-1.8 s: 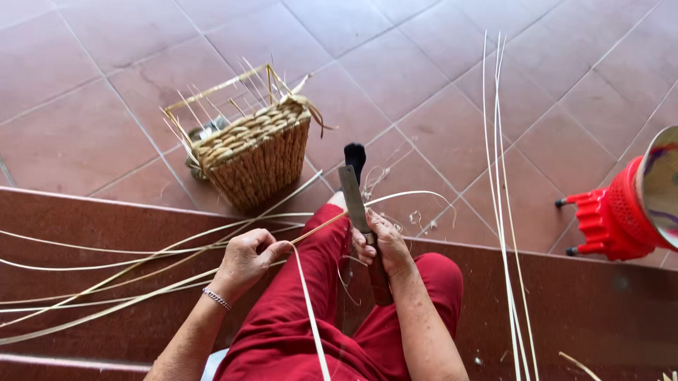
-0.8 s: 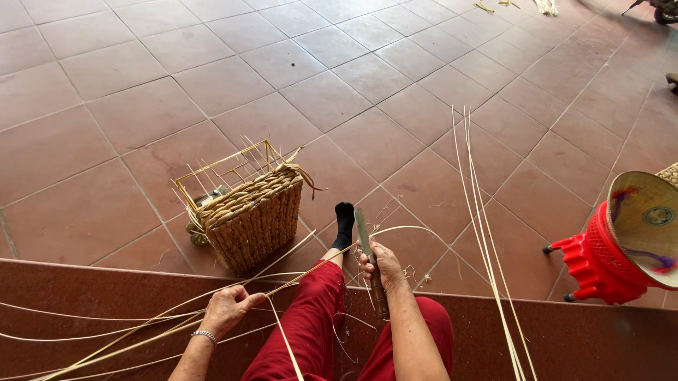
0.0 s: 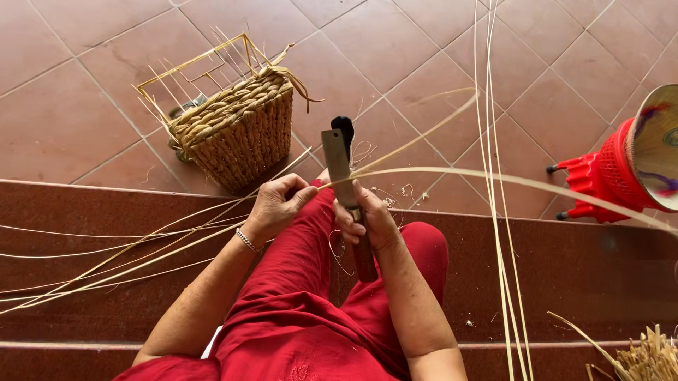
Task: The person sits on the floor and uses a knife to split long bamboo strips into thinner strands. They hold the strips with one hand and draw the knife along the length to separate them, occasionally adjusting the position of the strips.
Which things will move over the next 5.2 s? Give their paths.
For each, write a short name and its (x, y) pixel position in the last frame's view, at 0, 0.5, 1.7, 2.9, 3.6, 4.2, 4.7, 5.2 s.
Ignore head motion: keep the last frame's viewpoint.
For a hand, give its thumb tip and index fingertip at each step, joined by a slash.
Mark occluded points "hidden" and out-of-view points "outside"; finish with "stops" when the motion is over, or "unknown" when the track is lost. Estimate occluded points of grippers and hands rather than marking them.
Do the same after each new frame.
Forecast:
knife with wooden handle: (351, 207) (318, 276) (391, 225) (320, 240) (352, 205) (360, 193) (365, 190) (368, 195)
long thin pale bamboo strip: (320, 187) (334, 280) (284, 250) (304, 219) (295, 204) (284, 207) (275, 211) (266, 221)
left hand: (313, 193)/(309, 196) (292, 280)/(276, 276) (276, 249)/(269, 245) (297, 223)/(286, 227) (285, 208)/(290, 209) (276, 212)/(277, 214) (270, 213)/(268, 219) (264, 219)/(261, 225)
right hand: (361, 179)/(334, 189) (344, 279)/(317, 278) (413, 205)/(368, 201) (327, 218)/(303, 220) (364, 177)/(334, 181) (368, 169)/(344, 173) (369, 166)/(351, 171) (373, 167)/(356, 172)

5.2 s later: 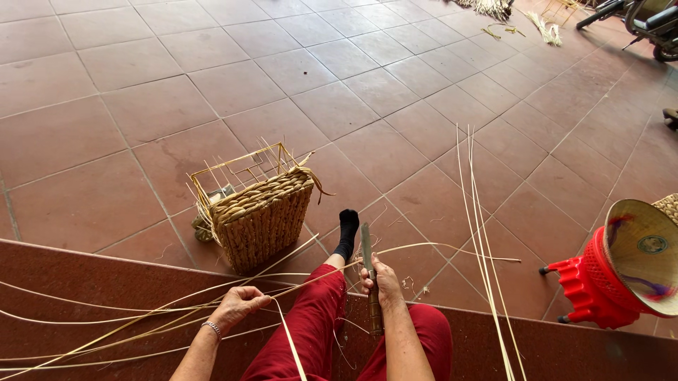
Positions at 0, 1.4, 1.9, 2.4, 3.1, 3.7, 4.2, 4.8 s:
knife with wooden handle: (371, 276) hidden outside (389, 332) (399, 305) (337, 344) (338, 338) (354, 319)
long thin pale bamboo strip: (273, 297) outside outside (309, 350) (294, 322) (306, 322) (308, 326) (300, 314)
left hand: (270, 296)/(267, 302) outside/(282, 367) (289, 359)/(289, 339) (297, 350)/(297, 334) (284, 327)/(276, 326) (295, 325)/(282, 324) (294, 333)/(278, 337) (286, 317)/(265, 324)
right hand: (375, 250)/(359, 254) outside outside (409, 311)/(372, 308) (420, 284)/(385, 276) (350, 327)/(313, 318) (351, 315)/(313, 320) (367, 296)/(333, 297)

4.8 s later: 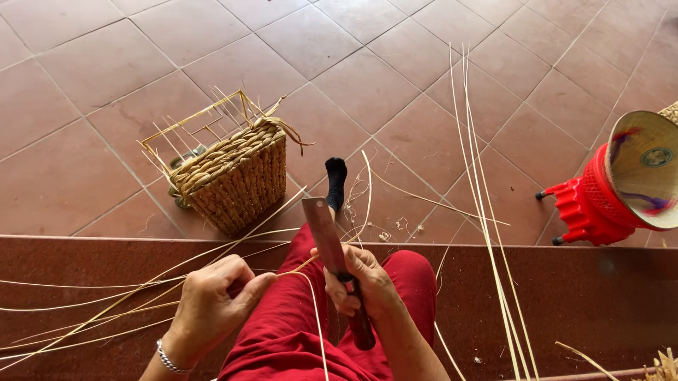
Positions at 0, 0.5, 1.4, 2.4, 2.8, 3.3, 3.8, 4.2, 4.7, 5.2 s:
knife with wooden handle: (340, 273) (348, 262) (359, 241) (372, 227) (375, 225) (381, 223) (314, 257) (348, 250) (323, 259) (375, 244)
long thin pale bamboo strip: (283, 274) (280, 268) (272, 258) (269, 253) (269, 251) (234, 248) (257, 198) (262, 219) (245, 130) (279, 241)
left hand: (269, 280)/(248, 289) (270, 270)/(266, 269) (265, 262)/(269, 261) (262, 256)/(263, 258) (263, 252)/(264, 249) (220, 252)/(230, 252) (205, 259)/(211, 253) (226, 259)/(234, 261) (155, 250)/(167, 249) (166, 283)/(173, 280)
right hand: (352, 249)/(317, 253) (358, 236)/(325, 238) (367, 216)/(341, 216) (375, 203)/(360, 204) (378, 200)/(366, 203) (386, 198)/(372, 200) (315, 257)/(311, 247) (346, 242)/(333, 227) (319, 265)/(306, 235) (380, 237)/(368, 195)

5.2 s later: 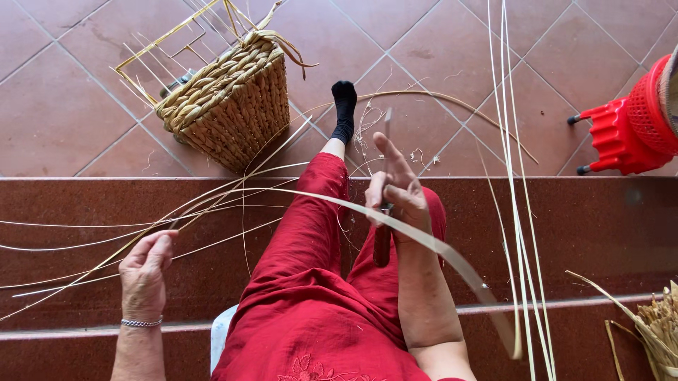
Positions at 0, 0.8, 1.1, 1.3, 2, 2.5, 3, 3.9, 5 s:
knife with wooden handle: (385, 196) (359, 207) (354, 218) (358, 207) (282, 241) (267, 256) (268, 239) (295, 176) (303, 203)
long thin pale bamboo strip: (281, 190) (111, 61) (125, 133) (266, 145) (273, 192) (254, 201) (264, 193) (271, 198) (271, 207)
left hand: (166, 239)/(172, 236) (68, 292)/(84, 288) (230, 235)/(237, 221) (253, 211)/(260, 190) (242, 261)/(258, 264) (249, 256)/(256, 241) (244, 264)/(250, 262) (235, 287)/(241, 286) (226, 265)/(236, 263)
right hand: (390, 188)/(376, 137) (343, 207)/(335, 174) (351, 212)/(327, 180) (355, 209)/(330, 169) (272, 241)/(259, 221) (255, 254)/(247, 235) (259, 238)/(255, 220) (284, 172)/(285, 159) (296, 194)/(294, 178)

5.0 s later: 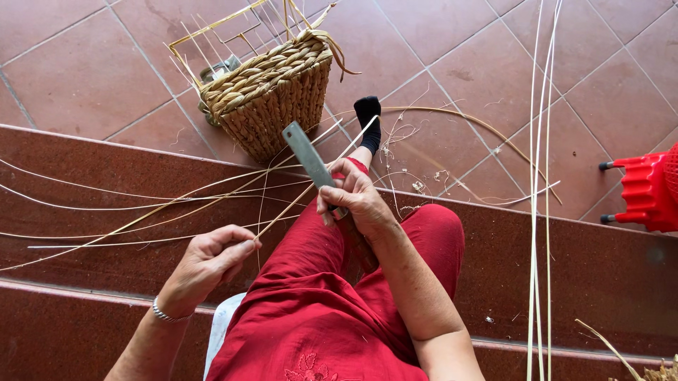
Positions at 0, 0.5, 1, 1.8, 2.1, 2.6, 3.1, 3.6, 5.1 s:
knife with wooden handle: (332, 198) (344, 192) (357, 186) (384, 180) (384, 181) (354, 194) (379, 189) (393, 189) (373, 187)
long thin pale bamboo strip: (300, 197) (302, 196) (295, 193) (277, 187) (286, 181) (338, 169) (319, 182) (300, 186) (360, 171)
left hand: (249, 246)/(258, 246) (214, 265)/(224, 264) (161, 276)/(166, 274) (81, 260)/(85, 257) unknown
right hand: (327, 189)/(327, 173) (338, 182)/(339, 174) (354, 171)/(356, 161) (385, 161)/(385, 156) (383, 163)/(386, 157) (351, 179)/(354, 169) (381, 172)/(382, 163) (396, 170)/(397, 162) (370, 174)/(377, 166)

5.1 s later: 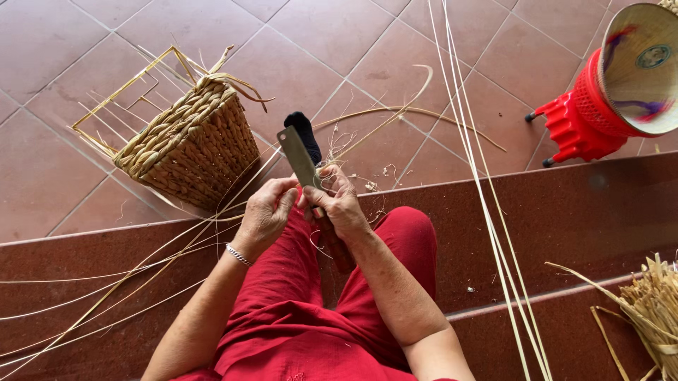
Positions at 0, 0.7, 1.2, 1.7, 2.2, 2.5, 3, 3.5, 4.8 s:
knife with wooden handle: (316, 198) (338, 191) (330, 192) (311, 208) (319, 204) (325, 198) (336, 190) (358, 180) (350, 194)
long thin pale bamboo strip: (299, 186) (264, 208) (245, 226) (280, 206) (262, 223) (245, 235) (219, 249) (199, 253) (229, 196)
left hand: (296, 192)/(295, 182) (244, 224)/(245, 222) (226, 244)/(231, 234) (276, 215)/(277, 212) (250, 236)/(255, 234) (229, 251)/(233, 249) (195, 270)/(201, 266) (160, 281)/(167, 278) (236, 198)/(237, 193)
right hand: (308, 186)/(313, 177) (331, 178)/(335, 167) (323, 181)/(327, 172) (301, 201)/(305, 188) (315, 191)/(319, 179) (320, 188)/(325, 177) (332, 177)/(335, 167) (355, 166)/(355, 161) (343, 177)/(333, 153)

